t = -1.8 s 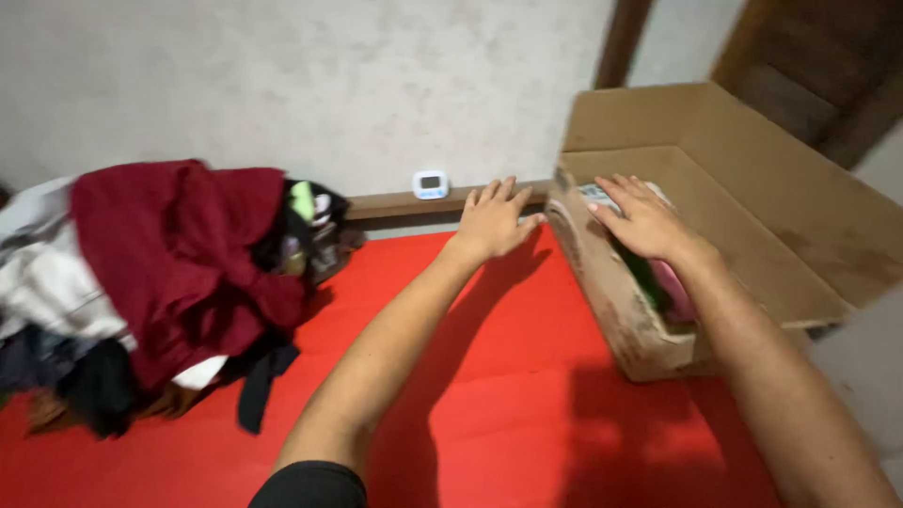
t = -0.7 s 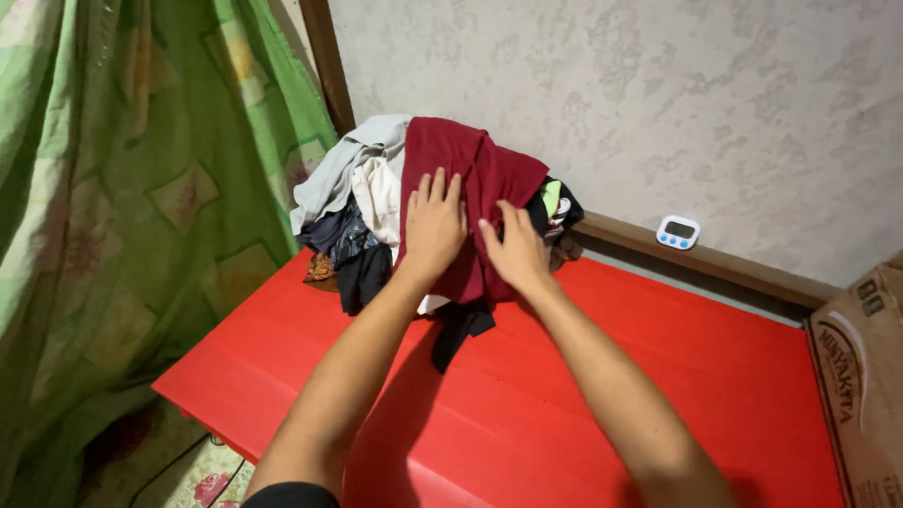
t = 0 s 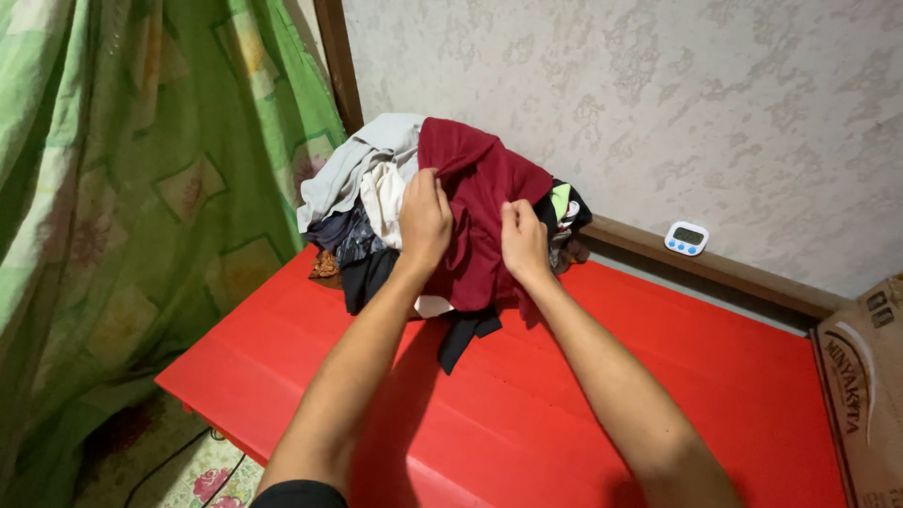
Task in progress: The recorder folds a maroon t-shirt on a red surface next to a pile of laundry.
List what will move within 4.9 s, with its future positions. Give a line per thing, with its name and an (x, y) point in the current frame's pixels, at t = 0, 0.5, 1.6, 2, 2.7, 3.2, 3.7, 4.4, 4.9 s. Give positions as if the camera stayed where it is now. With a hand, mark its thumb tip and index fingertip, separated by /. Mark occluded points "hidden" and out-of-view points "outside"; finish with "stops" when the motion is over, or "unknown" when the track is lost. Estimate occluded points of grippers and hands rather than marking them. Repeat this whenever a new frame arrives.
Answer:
maroon t-shirt: (477, 212) (483, 215) (560, 351) (572, 365) (565, 378) (607, 428) (598, 391) (619, 380) (619, 373)
left hand: (439, 183)/(437, 174) (504, 246)/(489, 259) (638, 395)/(623, 381) outside/(692, 495) outside/(646, 505) (648, 328)/(630, 334) (590, 274)/(579, 282) (621, 274)/(604, 273) (633, 297)/(617, 272)
right hand: (507, 203)/(509, 214) (495, 212)/(503, 235) (654, 391)/(679, 395) (690, 466)/(701, 405) outside (751, 421)/(733, 438) (724, 375)/(735, 374) (716, 327)/(733, 332) (708, 361)/(732, 345)

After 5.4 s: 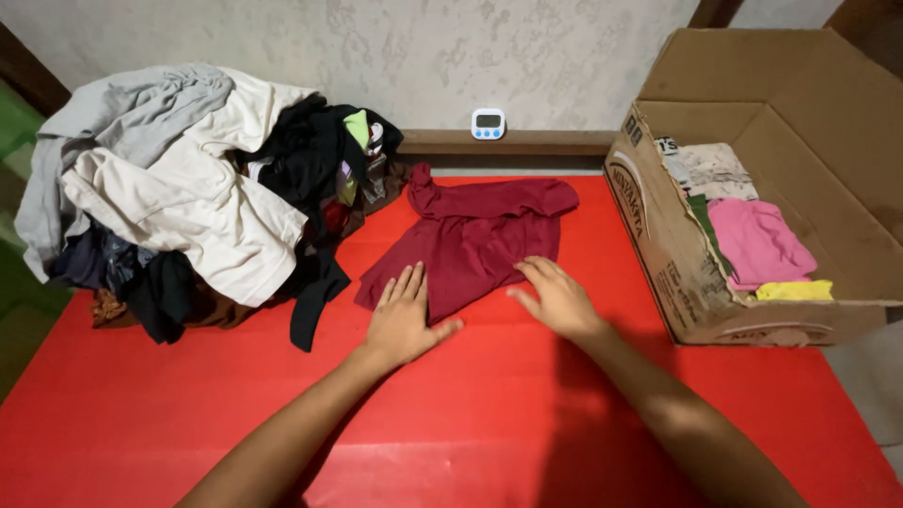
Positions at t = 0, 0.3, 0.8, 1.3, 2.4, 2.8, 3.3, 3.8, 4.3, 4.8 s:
maroon t-shirt: (473, 243) (479, 242) (478, 275) (482, 278) (502, 320) (508, 326) (477, 265) (489, 246) (503, 252) (491, 258)
left hand: (460, 329)/(421, 268) (445, 287)/(440, 276) (434, 261)/(446, 265) (457, 289)/(471, 292) (461, 264)/(446, 255) (470, 326)/(461, 300) (439, 202)/(433, 205) (475, 217)/(470, 201) (493, 266)/(469, 274) (457, 205)/(457, 175)
right hand: (511, 297)/(521, 260) (540, 266)/(533, 256) (536, 224)/(547, 210) (512, 269)/(503, 261) (531, 228)/(543, 219) (533, 285)/(527, 261) (528, 188)/(532, 187) (526, 175)/(534, 173) (526, 171)/(533, 170) (523, 196)/(527, 170)

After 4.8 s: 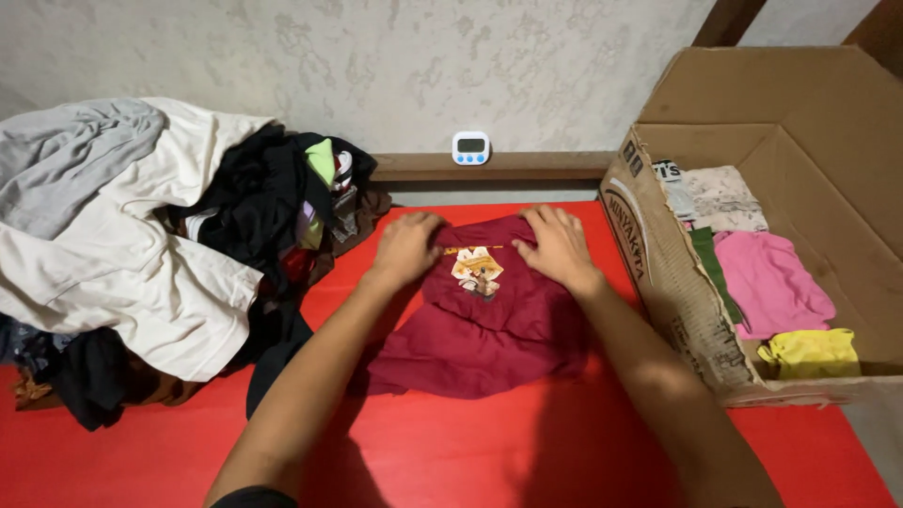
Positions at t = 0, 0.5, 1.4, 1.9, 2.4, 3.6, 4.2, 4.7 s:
maroon t-shirt: (483, 313) (488, 302) (493, 337) (484, 337) (476, 331) (464, 320) stops
left hand: (443, 253)/(442, 220) (443, 215)/(439, 194) (467, 286)/(464, 264) (414, 262)/(405, 252) (398, 261)/(396, 257) (400, 299)/(391, 287) (386, 303)/(382, 298) (373, 284)/(360, 249)
right hand: (517, 243)/(521, 212) (542, 200)/(553, 180) (488, 281)/(506, 245) (414, 235)/(417, 230) (422, 202)/(442, 216) (371, 237)/(380, 221) (374, 232)/(384, 216) (384, 287)/(384, 247)

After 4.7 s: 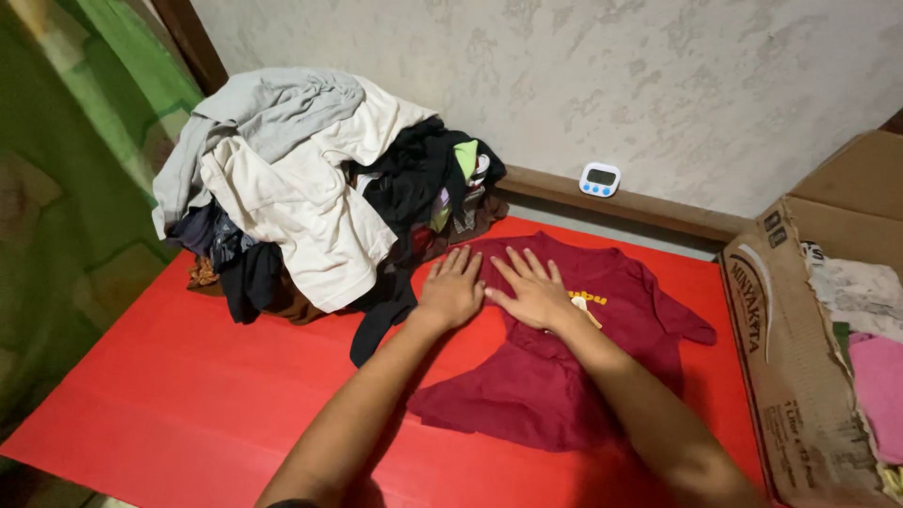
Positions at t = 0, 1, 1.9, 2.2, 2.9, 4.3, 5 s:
maroon t-shirt: (562, 341) (574, 364) (585, 363) (586, 368) (578, 358) (585, 334) (580, 334)
left hand: (481, 285)/(477, 250) (643, 317)/(642, 304) (704, 344)/(721, 314) (693, 346)/(705, 298) (545, 247)/(537, 238) (510, 323)/(499, 312) (502, 302)/(498, 283)
right hand: (491, 291)/(498, 255) (679, 338)/(709, 308) (724, 337)/(755, 332) (710, 306)/(719, 304) (635, 250)/(644, 258) (529, 292)/(528, 268) (531, 292)/(530, 268)

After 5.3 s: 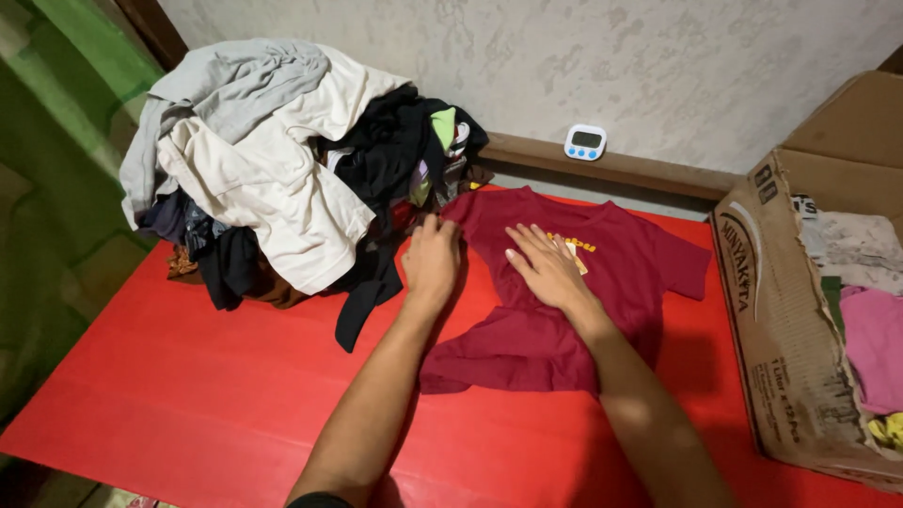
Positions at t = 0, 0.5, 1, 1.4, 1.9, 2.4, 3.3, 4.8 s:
left hand: (455, 236)/(452, 229) (506, 269)/(491, 270) (511, 259)/(494, 251) (498, 265)/(483, 255) (489, 310)/(475, 262) (483, 242)/(475, 217) (506, 220)/(501, 195) (643, 261)/(631, 214)
right hand: (509, 255)/(510, 229) (509, 255)/(510, 228) (514, 251)/(513, 228) (513, 253)/(514, 228) (495, 289)/(513, 232) (500, 301)/(516, 231) (502, 304)/(519, 235) (655, 250)/(688, 230)

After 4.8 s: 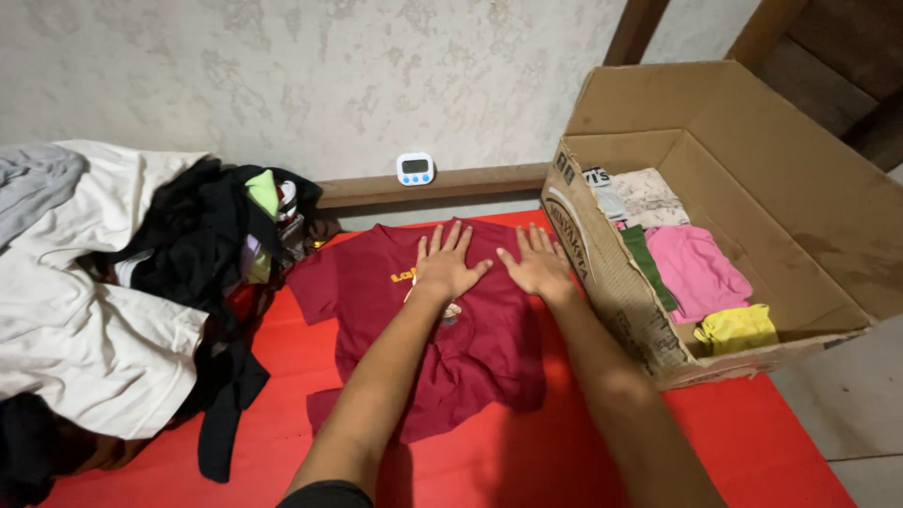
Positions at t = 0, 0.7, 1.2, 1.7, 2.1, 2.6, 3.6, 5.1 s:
maroon t-shirt: (437, 327) (434, 326) (439, 328) (437, 327) (436, 329) (434, 345) (432, 353) (436, 405)
left hand: (491, 264)/(468, 225) (392, 260)/(380, 232) (396, 262)/(381, 230) (397, 264)/(381, 234) (394, 293)/(375, 250) (375, 416)/(344, 405) (340, 387)/(332, 407) outside/(325, 495)
right hand: (499, 250)/(520, 223) (433, 252)/(445, 221) (467, 247)/(473, 221) (433, 262)/(460, 218) (455, 292)/(468, 247) (514, 380)/(557, 387) (524, 458)/(506, 376) (534, 471)/(534, 390)

